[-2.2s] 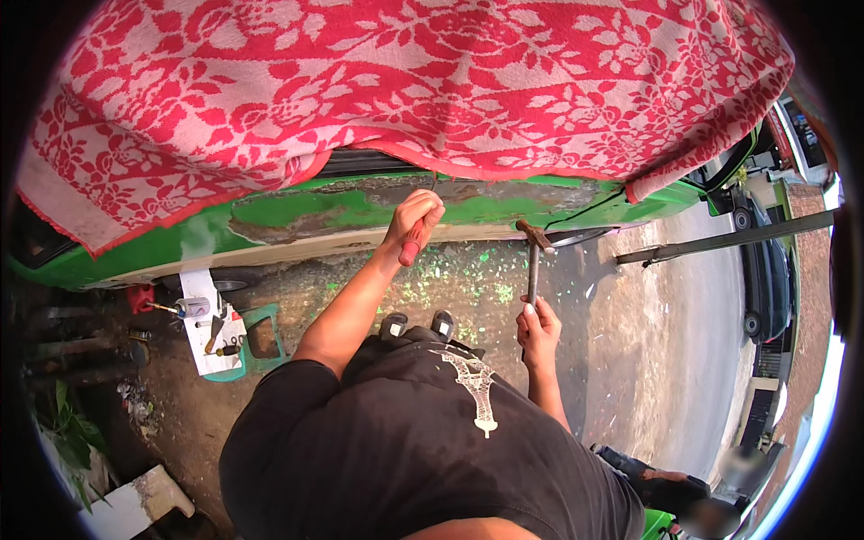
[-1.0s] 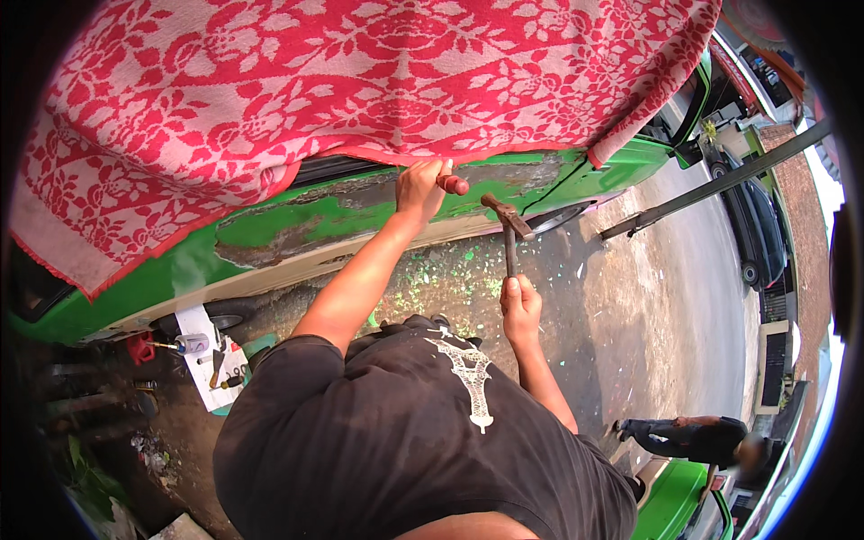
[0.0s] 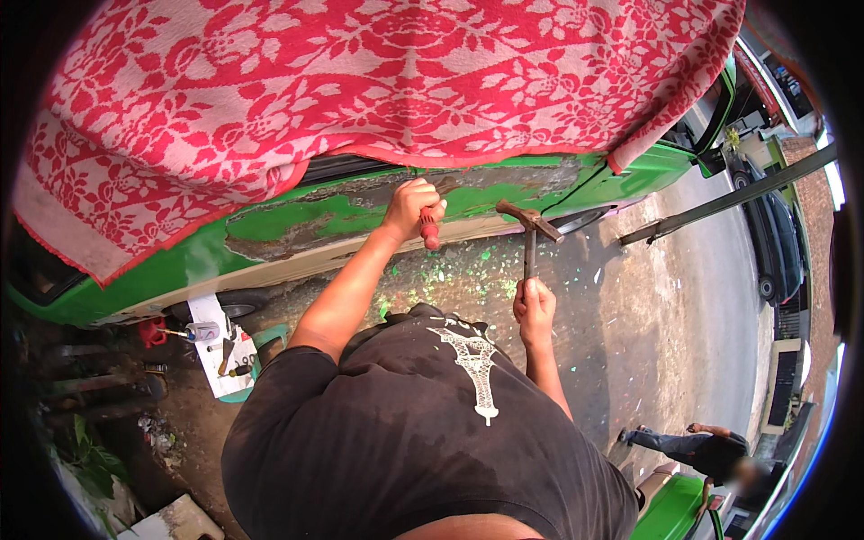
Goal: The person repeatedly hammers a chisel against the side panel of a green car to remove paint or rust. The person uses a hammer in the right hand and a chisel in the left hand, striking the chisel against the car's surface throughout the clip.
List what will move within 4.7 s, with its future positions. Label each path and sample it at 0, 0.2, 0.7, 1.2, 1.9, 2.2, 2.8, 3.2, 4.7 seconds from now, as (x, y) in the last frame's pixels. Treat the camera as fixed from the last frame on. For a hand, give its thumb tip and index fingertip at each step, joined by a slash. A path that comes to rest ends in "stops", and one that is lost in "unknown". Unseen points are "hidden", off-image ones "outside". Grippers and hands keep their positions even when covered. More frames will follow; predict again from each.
metal hammer: (531, 244) (526, 244) (543, 286) (512, 229) (503, 195) (556, 180) (547, 199) (535, 207) (534, 213)
red-handled chisel: (427, 221) (427, 224) (439, 198) (445, 183) (440, 160) (434, 158) (421, 222) (422, 218) (433, 225)
left hand: (443, 205)/(424, 209) (442, 207)/(423, 211) (451, 184)/(434, 191) (451, 175)/(446, 180) (454, 160)/(447, 165) (448, 157)/(435, 166) (438, 201)/(424, 212) (439, 196)/(425, 204) (447, 204)/(431, 212)
right hand: (530, 279)/(520, 300) (526, 277)/(520, 301) (523, 301)/(515, 303) (521, 263)/(518, 278) (519, 227)/(526, 240) (544, 218)/(541, 240) (554, 234)/(549, 259) (545, 243)/(543, 267) (542, 249)/(536, 270)

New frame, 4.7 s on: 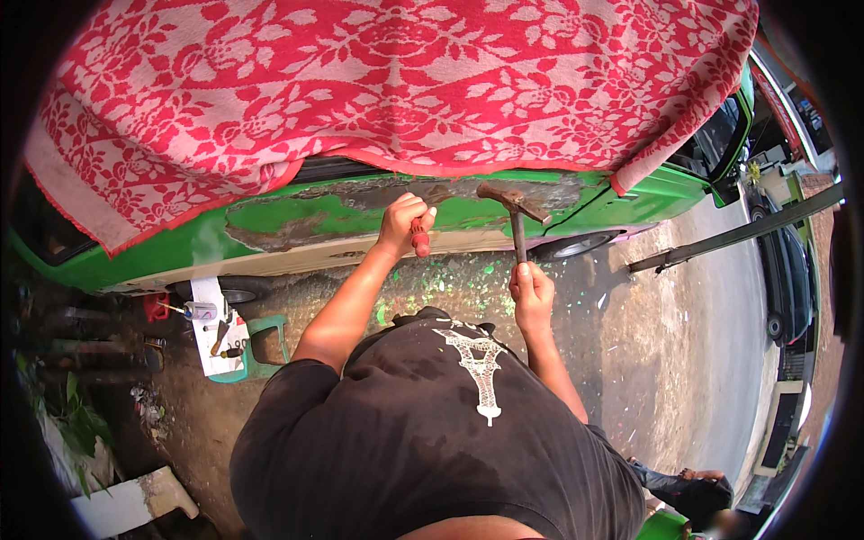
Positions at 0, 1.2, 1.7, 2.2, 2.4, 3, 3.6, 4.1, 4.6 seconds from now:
metal hammer: (517, 227) (524, 236) (512, 216) (512, 222) (509, 219) (505, 212) (507, 209) stops
red-handled chisel: (417, 231) (415, 187) (403, 207) (403, 232) (400, 232) (401, 218) (396, 221) stops
left hand: (433, 211)/(416, 218) (428, 177)/(417, 187) (422, 188)/(408, 200) (419, 208)/(409, 220) (417, 209)/(407, 220) (420, 195)/(409, 205) (415, 201)/(403, 211) stops
right hand: (521, 264)/(515, 285) (524, 271)/(515, 258) (526, 257)/(517, 257) (529, 258)/(519, 262) (527, 254)/(518, 259) (524, 246)/(516, 253) (526, 243)/(519, 251) stops

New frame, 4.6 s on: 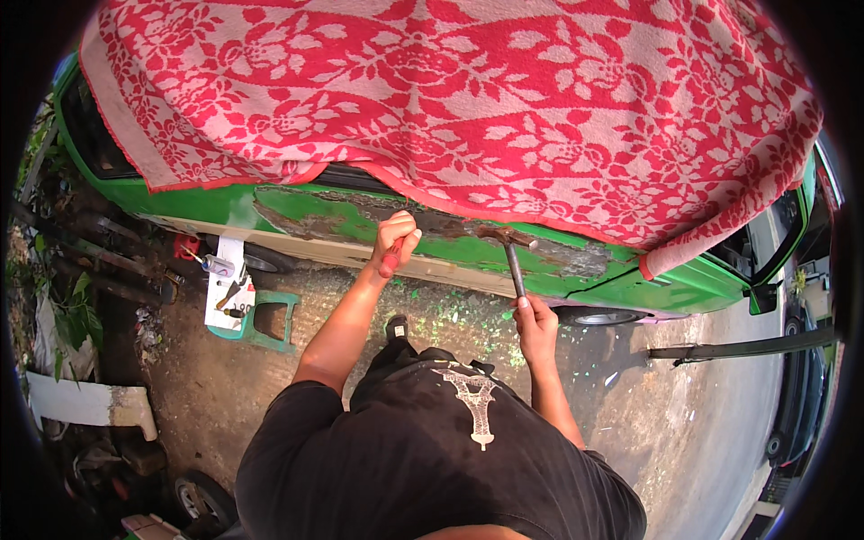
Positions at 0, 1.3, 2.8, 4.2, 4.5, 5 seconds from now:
metal hammer: (512, 259) (518, 253) (525, 257) (505, 243) (473, 235) (516, 245)
red-handled chisel: (394, 251) (383, 245) (387, 227) (406, 205) (399, 200) (386, 221)
left hand: (419, 232)/(405, 238) (411, 223)/(400, 233) (413, 209)/(401, 225) (425, 196)/(414, 210) (426, 194)/(414, 209) (414, 204)/(404, 220)
right hand: (520, 299)/(512, 304) (522, 298)/(511, 300) (526, 304)/(519, 295) (503, 281)/(498, 262) (495, 279)/(495, 266) (522, 292)/(518, 284)

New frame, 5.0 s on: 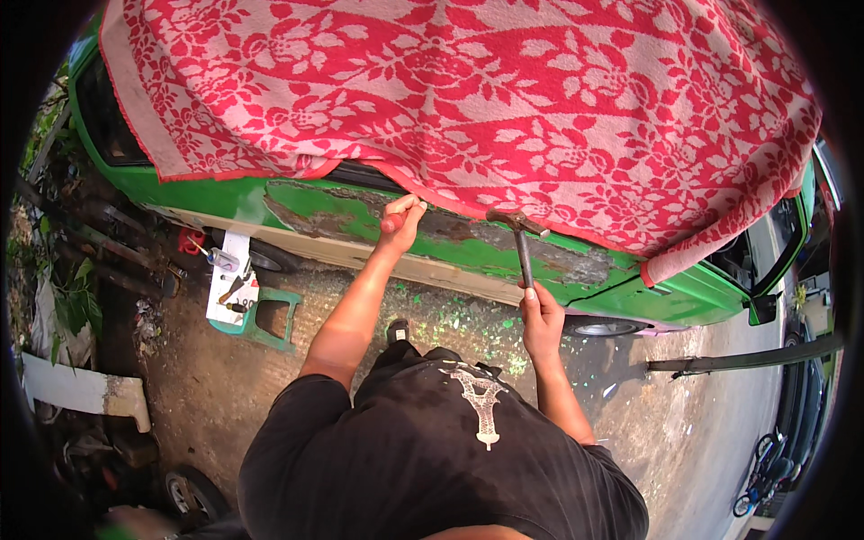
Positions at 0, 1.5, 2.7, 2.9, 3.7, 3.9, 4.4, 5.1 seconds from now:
metal hammer: (521, 246) (523, 254) (515, 248) (516, 249) (512, 258) (508, 260) (518, 274) (531, 264)
red-handled chisel: (396, 219) (394, 224) (392, 210) (391, 219) (407, 237) (412, 238) (423, 235) (426, 259)
left hand: (423, 204)/(413, 219) (422, 204)/(411, 220) (421, 199)/(414, 213) (419, 207)/(416, 217) (432, 225)/(420, 227) (435, 225)/(423, 227) (443, 221)/(429, 225) (449, 240)/(436, 241)
right hand: (526, 291)/(522, 285) (531, 295)/(532, 281) (515, 294)/(521, 275) (517, 297)/(521, 279) (515, 307)/(520, 288) (513, 308)/(518, 287) (516, 321)/(519, 299) (527, 310)/(535, 291)

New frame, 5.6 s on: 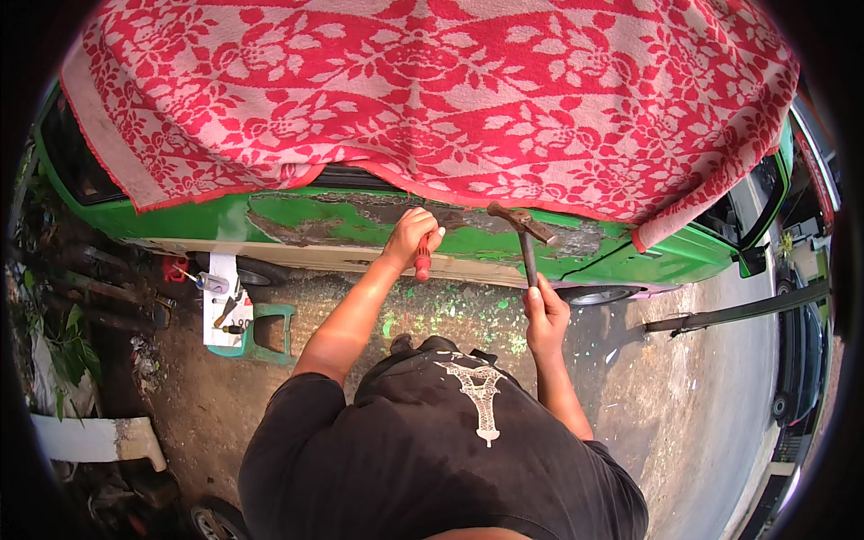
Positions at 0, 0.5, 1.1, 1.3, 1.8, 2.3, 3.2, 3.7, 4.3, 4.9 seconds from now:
metal hammer: (527, 244) (541, 261) (529, 258) (529, 250) (524, 250) (520, 251) (529, 253) (530, 237) (533, 251) (544, 262)
red-handled chisel: (423, 251) (436, 235) (442, 222) (430, 246) (429, 253) (427, 246) (435, 223) (430, 225) (427, 256) (433, 261)
left hand: (442, 230)/(427, 234) (448, 215)/(434, 220) (454, 205)/(437, 214) (448, 224)/(434, 230) (445, 226)/(433, 232) (444, 218)/(431, 226) (445, 203)/(432, 213) (450, 208)/(437, 215) (447, 235)/(433, 240) (453, 237)/(439, 241)
right hand: (530, 290)/(531, 271) (534, 304)/(532, 282) (532, 301)/(535, 281) (533, 298)/(534, 280) (529, 296)/(529, 278) (528, 294)/(529, 274) (529, 301)/(531, 276) (532, 286)/(535, 268) (538, 296)/(537, 280) (550, 305)/(549, 288)

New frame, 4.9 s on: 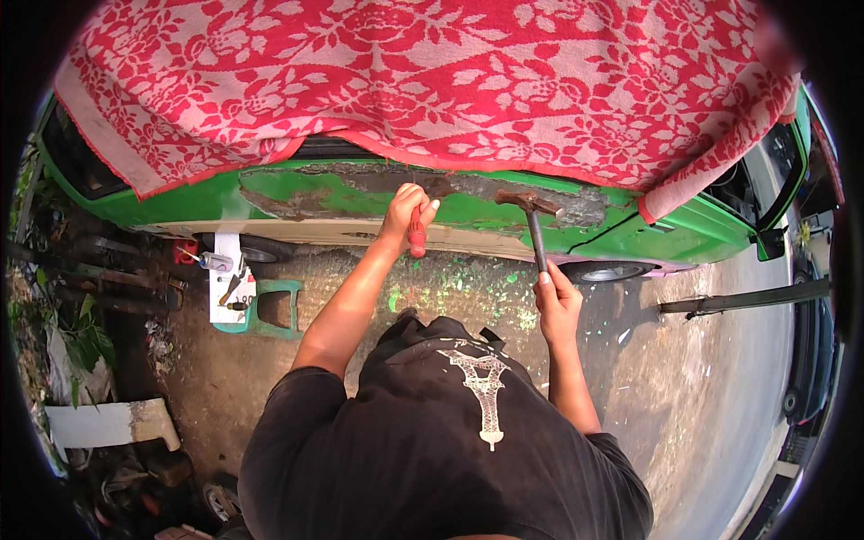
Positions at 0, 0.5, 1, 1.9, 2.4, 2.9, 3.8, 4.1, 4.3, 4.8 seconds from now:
metal hammer: (535, 228) (531, 225) (524, 221) (489, 237) (520, 258) (517, 251) (512, 243) (512, 249) (510, 246) (531, 230)
red-handled chisel: (416, 228) (410, 223) (404, 218) (425, 198) (405, 236) (401, 227) (402, 230) (406, 226) (413, 218) (437, 187)
left hand: (437, 203)/(421, 207) (432, 195)/(417, 201) (424, 196)/(410, 201) (439, 186)/(425, 196) (427, 208)/(416, 217) (424, 196)/(413, 206) (424, 202)/(414, 211) (427, 198)/(416, 206) (432, 190)/(419, 198) (447, 171)/(436, 180)
right hand: (541, 275)/(541, 256) (540, 271)/(539, 253) (537, 268)/(536, 249) (508, 275)/(508, 258) (527, 297)/(529, 283) (528, 289)/(529, 275) (526, 281)/(526, 266) (526, 286)/(527, 272) (524, 285)/(525, 270) (525, 266)/(527, 245)

